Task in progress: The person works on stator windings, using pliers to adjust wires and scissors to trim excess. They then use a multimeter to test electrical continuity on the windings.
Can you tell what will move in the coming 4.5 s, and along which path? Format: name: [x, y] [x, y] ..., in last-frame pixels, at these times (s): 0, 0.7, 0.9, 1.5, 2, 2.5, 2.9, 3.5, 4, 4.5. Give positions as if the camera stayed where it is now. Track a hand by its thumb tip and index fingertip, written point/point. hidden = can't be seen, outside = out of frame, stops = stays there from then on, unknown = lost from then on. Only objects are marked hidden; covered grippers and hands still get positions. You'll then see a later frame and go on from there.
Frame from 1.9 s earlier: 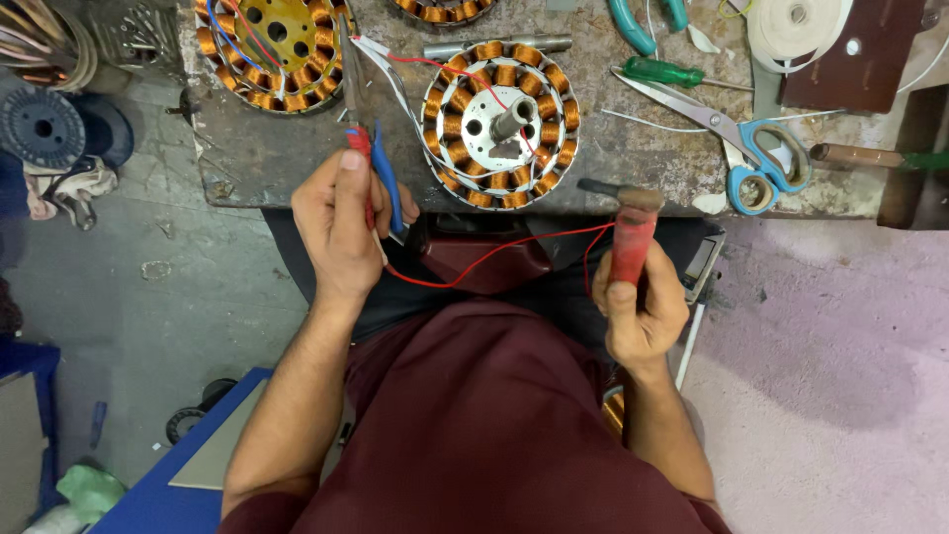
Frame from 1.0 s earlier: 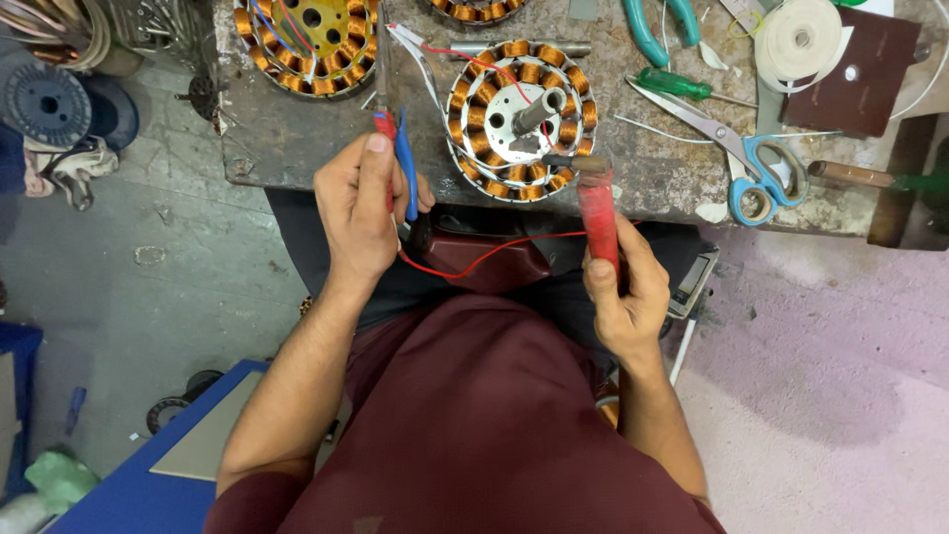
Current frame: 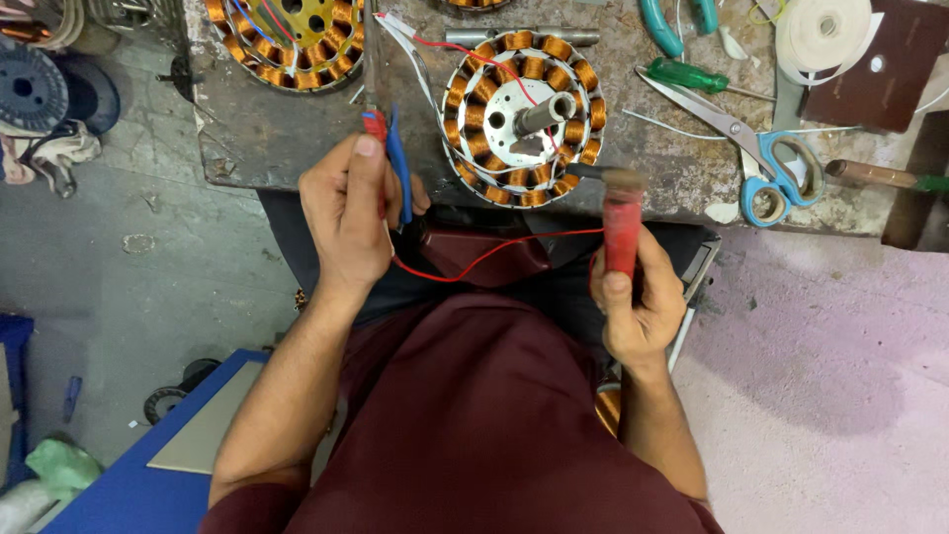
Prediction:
red-handled carbon electrode holder: [621, 228] [602, 225] [601, 225] [632, 232] [602, 224] [602, 225] [662, 273] [591, 263] [593, 260] [594, 256]
right hand: [612, 272]/[620, 218] [593, 264]/[604, 206] [594, 264]/[604, 207] [616, 281]/[631, 223] [593, 266]/[606, 205] [597, 271]/[608, 217] [635, 305]/[655, 241] [578, 284]/[601, 231] [584, 292]/[604, 239] [586, 290]/[605, 238]

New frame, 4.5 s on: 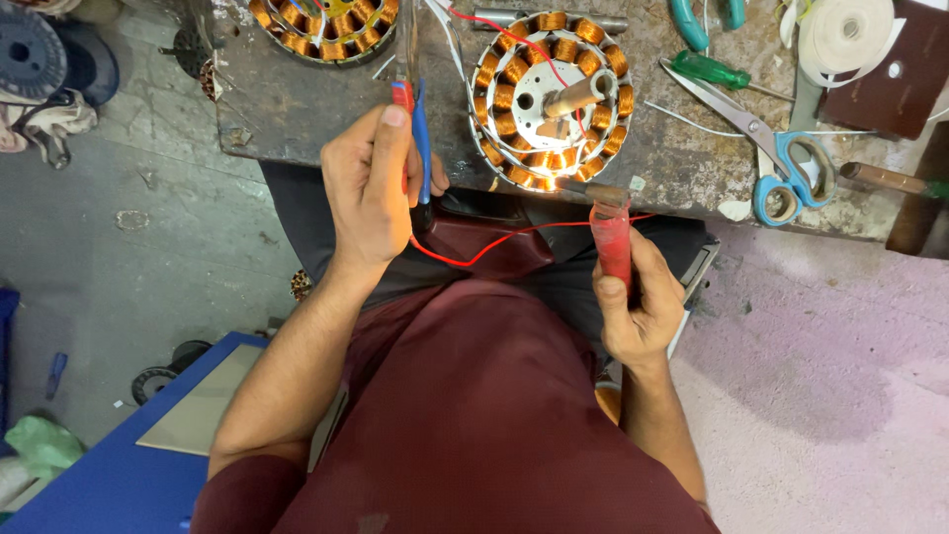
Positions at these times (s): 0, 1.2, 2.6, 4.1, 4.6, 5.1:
red and blue handled pliers: [408, 98] [408, 95] [408, 96] [656, 314] [716, 296] [736, 300]
red-handled carbon electrode holder: [611, 242] [613, 239] [636, 248] [721, 348] [765, 369] [786, 361]
left hand: [391, 111]/[408, 172] [392, 106]/[412, 169] [393, 110]/[412, 170] [607, 375]/[564, 348] [651, 364]/[595, 338] [606, 84]/[587, 23]
right hand: [602, 275]/[622, 225] [599, 259]/[614, 205] [619, 283]/[628, 233] [602, 326]/[633, 332] [633, 349]/[639, 331] [669, 343]/[672, 325]

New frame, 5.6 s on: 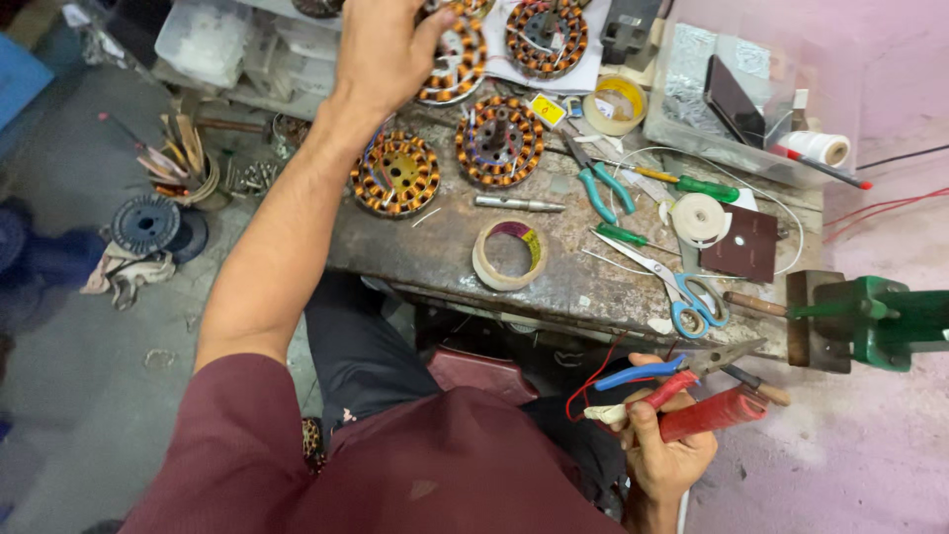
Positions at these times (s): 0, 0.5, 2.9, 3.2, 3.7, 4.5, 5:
red and blue handled pliers: [676, 372] [673, 380] [650, 353] [637, 353] [614, 334] [516, 295] [396, 282]
red-handled carbon electrode holder: [715, 412] [708, 415] [691, 389] [675, 388] [652, 371] [538, 318] [429, 312]
copper-wound stator with yellow rim: [463, 6] [463, 6] [550, 133] [538, 230] [545, 232] [526, 237] [526, 237]
left hand: [453, 14]/outside [433, 27]/[419, 26] [553, 85]/[537, 76] [563, 202]/[540, 197] [567, 217]/[555, 200] [530, 379]/[502, 329] [413, 321]/[424, 306]
right hand: [639, 405]/[641, 408] [636, 406]/[637, 412] [627, 395]/[619, 377] [613, 399]/[614, 402] [596, 384]/[600, 387] [508, 343]/[510, 326] [424, 326]/[433, 302]

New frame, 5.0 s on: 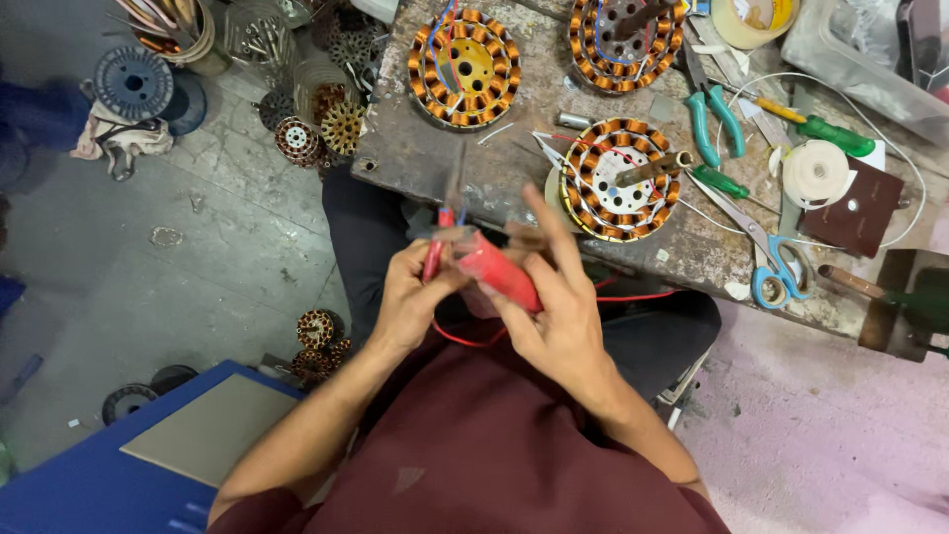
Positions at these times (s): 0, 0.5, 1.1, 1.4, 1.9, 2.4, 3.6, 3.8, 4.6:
red and blue handled pliers: [446, 220] [470, 210] [471, 198] [477, 193] [493, 184] [499, 182] stops
red-handled carbon electrode holder: [497, 271] [518, 214] [538, 233] [541, 230] [720, 250] [689, 263] [694, 268] [688, 266] [723, 277]
left hand: [464, 268]/[476, 251] [445, 223]/[461, 262] [456, 218]/[454, 258] [465, 213]/[455, 249] [480, 200]/[476, 246] [488, 198]/[485, 246] stops
right hand: [489, 287]/[502, 259] [480, 246]/[496, 219] [486, 247]/[495, 232] [492, 249]/[500, 230] [683, 294]/[737, 272] [682, 304]/[706, 278] [685, 306]/[710, 282] [680, 302]/[705, 278] [706, 312]/[739, 293]

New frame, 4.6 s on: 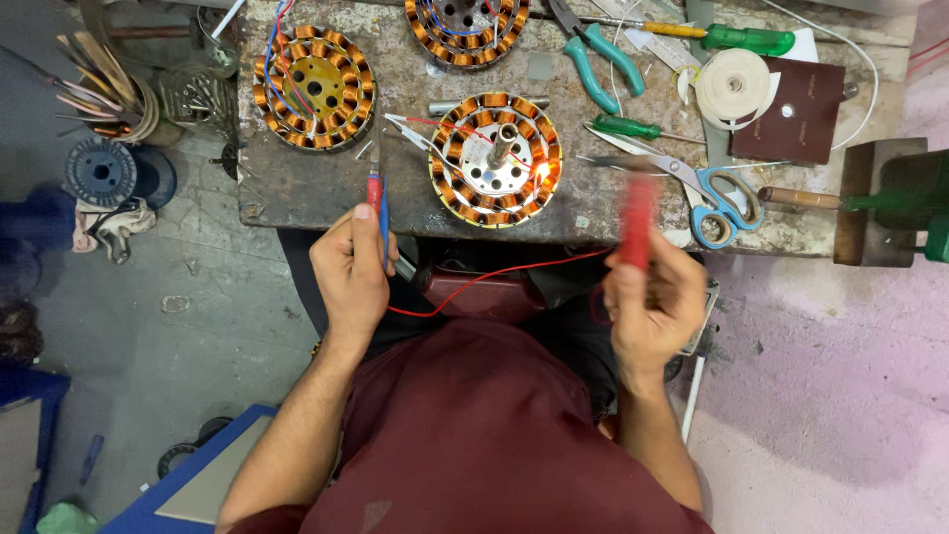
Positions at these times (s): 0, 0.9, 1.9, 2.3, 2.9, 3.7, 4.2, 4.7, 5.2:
red-handled carbon electrode holder: [638, 220] [606, 214] [605, 211] [669, 244] [588, 238] [591, 237] [591, 236] [602, 242] [590, 241]
right hand: [626, 264]/[660, 233] [605, 259]/[631, 234] [609, 257]/[637, 231] [644, 280]/[686, 258] [581, 277]/[611, 251] [585, 277]/[614, 249] [584, 274]/[611, 248] [593, 279]/[625, 252] [585, 280]/[611, 251]

